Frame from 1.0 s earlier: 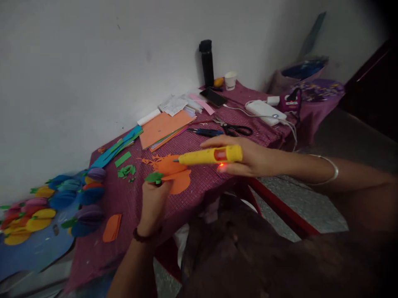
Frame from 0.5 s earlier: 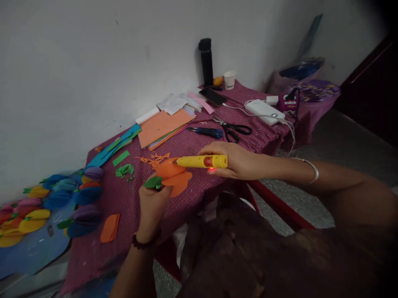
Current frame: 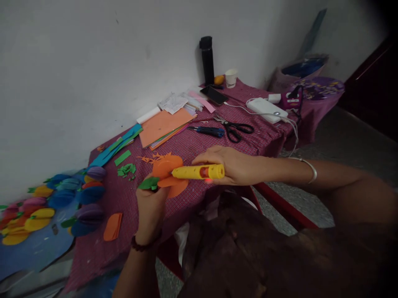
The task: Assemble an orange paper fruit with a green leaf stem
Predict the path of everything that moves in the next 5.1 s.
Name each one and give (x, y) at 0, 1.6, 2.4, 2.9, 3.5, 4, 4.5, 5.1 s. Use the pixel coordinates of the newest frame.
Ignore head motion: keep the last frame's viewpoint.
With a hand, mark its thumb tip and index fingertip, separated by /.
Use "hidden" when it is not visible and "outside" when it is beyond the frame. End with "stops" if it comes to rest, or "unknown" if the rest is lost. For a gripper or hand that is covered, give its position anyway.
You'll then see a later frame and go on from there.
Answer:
orange paper fruit with green leaf: (167, 176) (168, 178) (154, 157) (147, 147) (155, 149) (162, 148) (164, 148) (165, 148)
yellow hot glue gun: (199, 172) (204, 164) hidden hidden (241, 92) stops
right hand: (202, 185)/(192, 168) (207, 175)/(199, 160) unknown

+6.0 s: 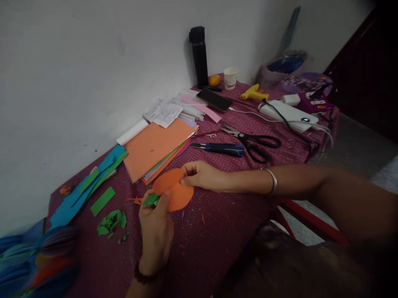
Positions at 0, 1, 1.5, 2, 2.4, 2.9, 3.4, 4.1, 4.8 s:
orange paper fruit with green leaf: (172, 190) (173, 188) (179, 191) (177, 190) (181, 194) (180, 192) (176, 185) (180, 193) (164, 183)
left hand: (171, 188)/(162, 190) (170, 190)/(162, 196) (178, 196)/(177, 194) (177, 196)/(179, 193) (173, 196)/(174, 197) (178, 194)/(174, 198) (178, 191)/(167, 179) (179, 192)/(160, 176) (166, 186)/(162, 179)
right hand: (177, 186)/(181, 179) (179, 181)/(184, 180) (181, 189)/(186, 189) (181, 191)/(186, 191) (183, 182)/(187, 183) (182, 189)/(187, 187) (185, 178)/(191, 176) (181, 188)/(183, 187) (182, 172)/(194, 172)

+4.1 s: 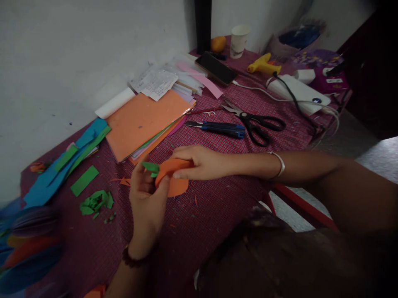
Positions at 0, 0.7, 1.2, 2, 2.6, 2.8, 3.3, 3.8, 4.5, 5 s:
orange paper fruit with green leaf: (172, 175) (153, 164) (162, 179) (153, 186) (158, 194) (155, 195) (155, 184) (155, 183) (155, 180) (158, 183)
left hand: (170, 174)/(148, 156) (155, 167)/(151, 159) (159, 178)/(146, 165) (135, 201)/(130, 190) (143, 195)/(134, 192) (131, 195)/(140, 195) (138, 210)/(141, 180) (154, 209)/(143, 176) (157, 205)/(131, 171) (149, 206)/(132, 175)
right hand: (172, 170)/(175, 169) (174, 152)/(189, 152) (173, 163)/(175, 160) (164, 177)/(157, 174) (163, 185)/(161, 182) (162, 185)/(161, 184) (164, 176)/(154, 170) (163, 178)/(156, 171) (164, 175)/(155, 171) (163, 180)/(156, 173)

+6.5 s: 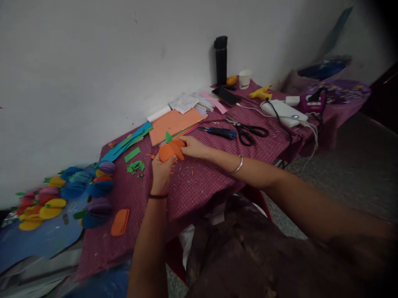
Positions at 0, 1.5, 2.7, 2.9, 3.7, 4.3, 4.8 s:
left hand: (177, 156)/(171, 150) (177, 154)/(173, 153) (172, 153)/(158, 141) (175, 154)/(162, 143) (170, 152)/(169, 150) (174, 154)/(168, 159) unknown

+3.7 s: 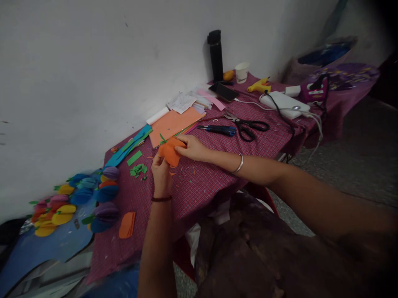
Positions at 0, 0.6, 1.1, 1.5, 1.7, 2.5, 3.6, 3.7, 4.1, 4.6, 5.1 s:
left hand: (170, 154)/(169, 152) (174, 155)/(168, 161) unknown
right hand: (176, 148)/(175, 147) (179, 148)/(176, 146) (180, 144)/(182, 142) (175, 144)/(177, 146) (171, 150)/(176, 148) (183, 144)/(175, 145) (171, 147)/(176, 147) (173, 148)/(176, 147) (174, 143)/(184, 143) (172, 145)/(181, 146) (175, 155)/(178, 157)

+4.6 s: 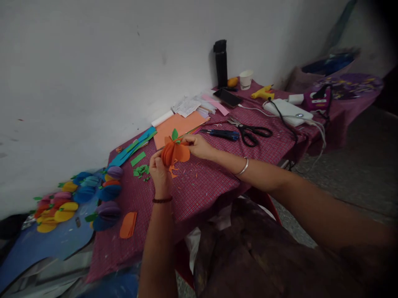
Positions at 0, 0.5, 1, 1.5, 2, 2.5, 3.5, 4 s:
orange paper fruit with green leaf: (174, 151) (173, 160) (174, 162) (172, 159) (174, 156) (179, 159) stops
left hand: (159, 156)/(163, 152) (159, 155)/(164, 156) (176, 162)/(168, 148) (171, 158)/(162, 155) (171, 158)/(171, 157) stops
right hand: (177, 148)/(185, 149) (178, 157)/(182, 159) (178, 163)/(181, 164) (179, 156)/(179, 159) (184, 145)/(177, 142) (182, 143)/(179, 146) (181, 141)/(178, 146) (181, 142)/(173, 141)

